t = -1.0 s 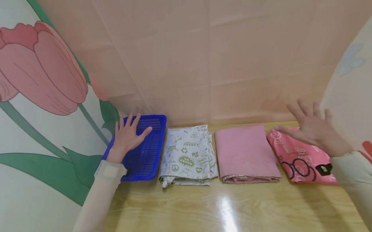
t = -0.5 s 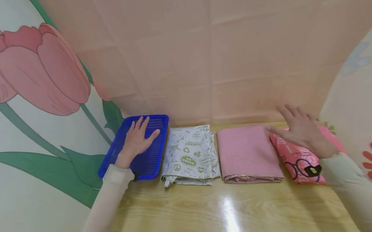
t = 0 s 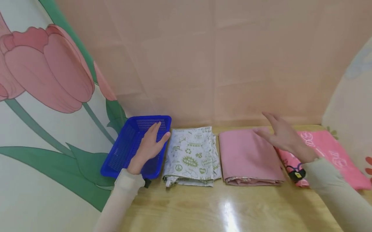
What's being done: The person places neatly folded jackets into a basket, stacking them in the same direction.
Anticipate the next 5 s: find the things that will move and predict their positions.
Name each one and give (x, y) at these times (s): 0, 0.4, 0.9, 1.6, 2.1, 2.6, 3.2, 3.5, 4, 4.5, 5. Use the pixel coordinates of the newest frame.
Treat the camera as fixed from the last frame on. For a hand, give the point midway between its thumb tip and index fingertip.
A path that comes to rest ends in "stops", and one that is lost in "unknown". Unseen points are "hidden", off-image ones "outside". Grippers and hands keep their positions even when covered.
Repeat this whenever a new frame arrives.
left hand: (171, 127) (177, 129) (183, 130) (189, 137) (189, 141) (187, 145) (187, 147) (189, 149) (189, 149) (190, 148) (192, 146)
right hand: (266, 120) (257, 121) (243, 126) (229, 134) (221, 140) (216, 145) (213, 148) (213, 148) (212, 149) (212, 149) (213, 146)

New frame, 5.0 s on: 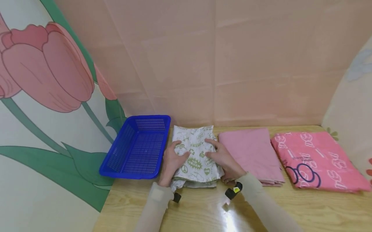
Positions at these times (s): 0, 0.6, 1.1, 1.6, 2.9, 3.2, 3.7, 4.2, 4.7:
folded white jacket with green print: (195, 155) (194, 150) (190, 145) (180, 141) (146, 139) (143, 140) (137, 141) stops
left hand: (192, 146) (191, 139) (184, 133) (171, 130) (137, 128) (133, 129) (127, 132) stops
right hand: (212, 146) (214, 140) (211, 133) (201, 128) (169, 128) (165, 130) (159, 131) (158, 133) (157, 135)

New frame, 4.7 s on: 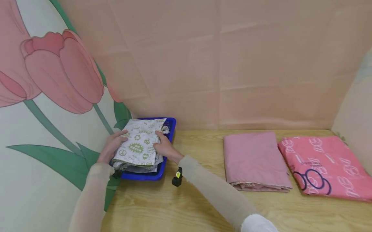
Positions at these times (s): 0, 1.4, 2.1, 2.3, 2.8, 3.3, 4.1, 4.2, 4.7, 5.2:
folded white jacket with green print: (141, 144) (144, 149) stops
left hand: (134, 134) (135, 132) (145, 133) (146, 132) (152, 133) (158, 132) (171, 134) (173, 134) (186, 138) (198, 142)
right hand: (162, 137) (159, 138) (167, 137) (170, 136) (179, 135) (190, 133) (215, 132) (219, 132) (239, 133) (250, 137)

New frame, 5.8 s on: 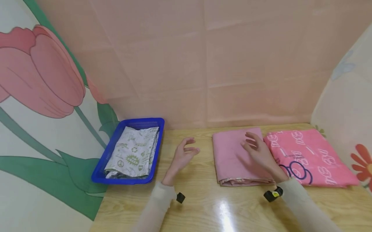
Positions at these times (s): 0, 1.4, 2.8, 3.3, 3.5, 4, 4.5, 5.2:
folded plain light pink jacket: (242, 157) (242, 157) (244, 157) (244, 157) (245, 157) (244, 156) (240, 154) (229, 153)
left hand: (204, 144) (229, 153) (233, 153) (233, 153) (233, 153) (231, 152) (227, 151) (217, 150)
right hand: (251, 138) (264, 147) (263, 147) unknown

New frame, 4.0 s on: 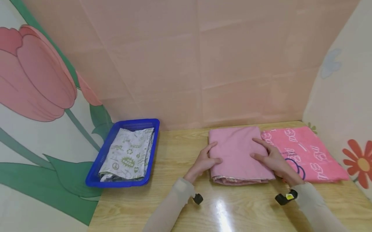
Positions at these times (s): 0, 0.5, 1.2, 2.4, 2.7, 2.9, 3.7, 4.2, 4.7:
folded plain light pink jacket: (239, 155) (235, 153) (225, 152) (206, 149) (201, 149) (197, 148) (180, 147) (172, 146) (165, 147)
left hand: (227, 151) (223, 150) (213, 150) (192, 145) (186, 145) (182, 145) (166, 141) (159, 140) (152, 140)
right hand: (259, 145) (254, 143) (245, 142) (228, 141) (223, 140) (220, 140) (204, 138) (198, 137) (190, 137)

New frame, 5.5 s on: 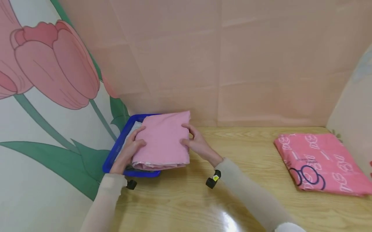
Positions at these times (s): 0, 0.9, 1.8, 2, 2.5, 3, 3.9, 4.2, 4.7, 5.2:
folded plain light pink jacket: (163, 140) (150, 138) (143, 137) (142, 138) (140, 140) (141, 141) stops
left hand: (152, 134) (142, 131) (134, 131) (133, 131) (131, 132) (133, 133) (136, 136) (131, 134) (135, 130) (145, 132)
right hand: (188, 133) (174, 129) (165, 131) (164, 132) (162, 134) (162, 134) (165, 135) (167, 134) (171, 134) (181, 136)

